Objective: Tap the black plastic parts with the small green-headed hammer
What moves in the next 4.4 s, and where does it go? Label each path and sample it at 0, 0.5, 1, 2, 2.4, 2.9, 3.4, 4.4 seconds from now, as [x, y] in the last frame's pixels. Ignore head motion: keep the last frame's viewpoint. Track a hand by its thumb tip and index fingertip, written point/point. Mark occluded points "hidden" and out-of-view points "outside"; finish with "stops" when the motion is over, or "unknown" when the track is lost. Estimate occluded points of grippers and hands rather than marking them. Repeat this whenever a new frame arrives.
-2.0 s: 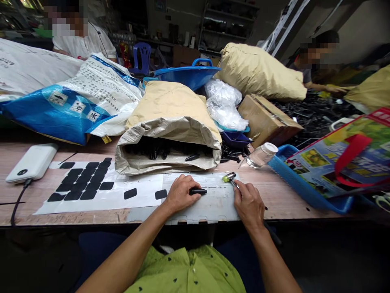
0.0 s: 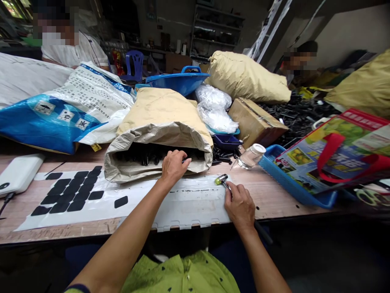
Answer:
black plastic part: [185, 160] [191, 173] [191, 196] [191, 196] [191, 196] [207, 252] hidden hidden
left hand: [190, 159]/[187, 158] [193, 176]/[191, 173] [192, 198]/[192, 194] [191, 199]/[190, 194] [192, 200]/[191, 194] [204, 253]/[206, 244] [184, 257]/[189, 245] [160, 169]/[159, 168]
right hand: [229, 190]/[228, 182] [228, 190]/[228, 182] [224, 191]/[219, 182] [219, 191]/[218, 183] [226, 184]/[227, 179] stops

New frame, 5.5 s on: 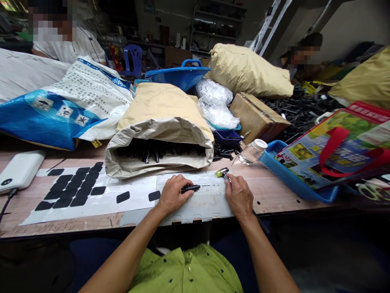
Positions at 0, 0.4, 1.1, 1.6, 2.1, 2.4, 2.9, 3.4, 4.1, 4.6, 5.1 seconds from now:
small green-headed hammer: [225, 176] [210, 186] [200, 192] [221, 177] [221, 178] [221, 178] [221, 177] [221, 178] [221, 178] [223, 177] [209, 189]
black plastic part: [191, 188] [191, 189] [189, 189] [192, 191] [213, 248] hidden hidden hidden hidden hidden hidden
left hand: [191, 191]/[193, 186] [192, 192]/[194, 187] [192, 192]/[195, 188] [193, 195]/[194, 189] [208, 247]/[212, 238] [193, 244]/[196, 238] [193, 212]/[196, 209] [162, 155]/[155, 158] [192, 194]/[190, 190] stops
right hand: [229, 181]/[228, 175] [215, 192]/[210, 186] [204, 197]/[199, 189] [224, 182]/[223, 176] [224, 183]/[224, 177] [225, 183]/[224, 177] [224, 183]/[223, 177] [225, 184]/[223, 177] [224, 184]/[224, 177] [224, 184]/[221, 177] [212, 195]/[208, 187]

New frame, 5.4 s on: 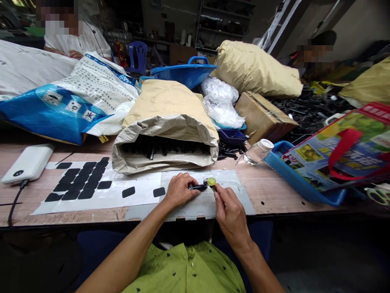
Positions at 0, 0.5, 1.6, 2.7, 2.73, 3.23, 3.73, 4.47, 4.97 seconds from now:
small green-headed hammer: [213, 186] [206, 188] [225, 174] stops
left hand: [198, 191]/[198, 187] [198, 191]/[198, 187] [195, 245]/[196, 241] [150, 202]/[151, 198] [147, 200]/[148, 198] [141, 198]/[144, 200] [143, 212]/[145, 211] unknown
right hand: [217, 193]/[213, 183] [211, 193]/[206, 184] [229, 179]/[227, 172] stops

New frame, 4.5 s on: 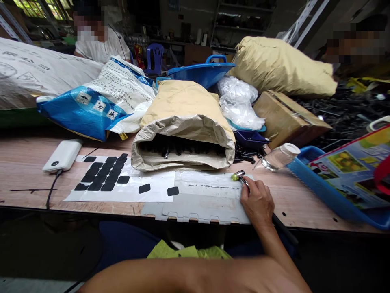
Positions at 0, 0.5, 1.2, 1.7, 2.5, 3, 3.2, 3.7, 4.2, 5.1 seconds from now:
small green-headed hammer: [241, 179] [240, 178] [242, 179] [242, 179] [228, 194] [230, 189] [246, 179] stops
black plastic part: hidden hidden [183, 162] [211, 192] [210, 192] [211, 192] [211, 192] [231, 224] hidden hidden
right hand: [245, 184]/[244, 177] [245, 185]/[244, 177] [246, 185]/[244, 177] [247, 185]/[245, 179] [234, 200]/[228, 192] [236, 196]/[230, 188] [250, 186]/[247, 179] stops

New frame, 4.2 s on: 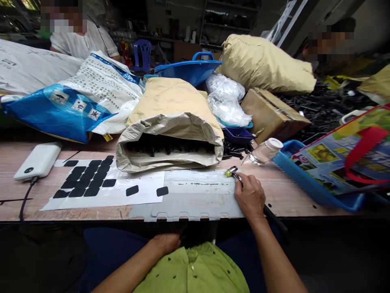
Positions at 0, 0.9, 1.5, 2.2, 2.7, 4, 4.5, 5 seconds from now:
small green-headed hammer: [235, 174] [234, 175] [235, 176] [235, 176] [225, 184] [234, 175] stops
black plastic part: hidden hidden hidden [204, 188] [204, 189] [204, 189] [216, 228] hidden
right hand: [239, 181]/[237, 174] [239, 180]/[238, 174] [240, 181]/[238, 175] [239, 181]/[238, 175] [230, 191]/[225, 183] [239, 180]/[237, 174] stops

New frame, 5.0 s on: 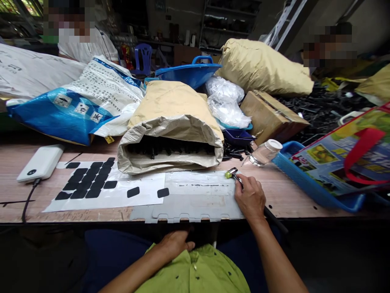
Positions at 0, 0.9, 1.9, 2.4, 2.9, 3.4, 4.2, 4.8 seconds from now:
small green-headed hammer: [235, 176] [234, 176] [229, 177] [216, 188] [221, 182] [231, 175] stops
left hand: [194, 247]/[197, 234] [156, 153]/[150, 152] [201, 192]/[203, 188] [201, 193]/[204, 188] [201, 192]/[203, 187] [202, 193]/[202, 188] [195, 237]/[193, 231] [173, 150]/[167, 150]
right hand: [239, 182]/[238, 175] [239, 182]/[238, 176] [235, 186]/[230, 181] [222, 195]/[216, 191] [228, 188]/[222, 183] [235, 180]/[235, 176] stops

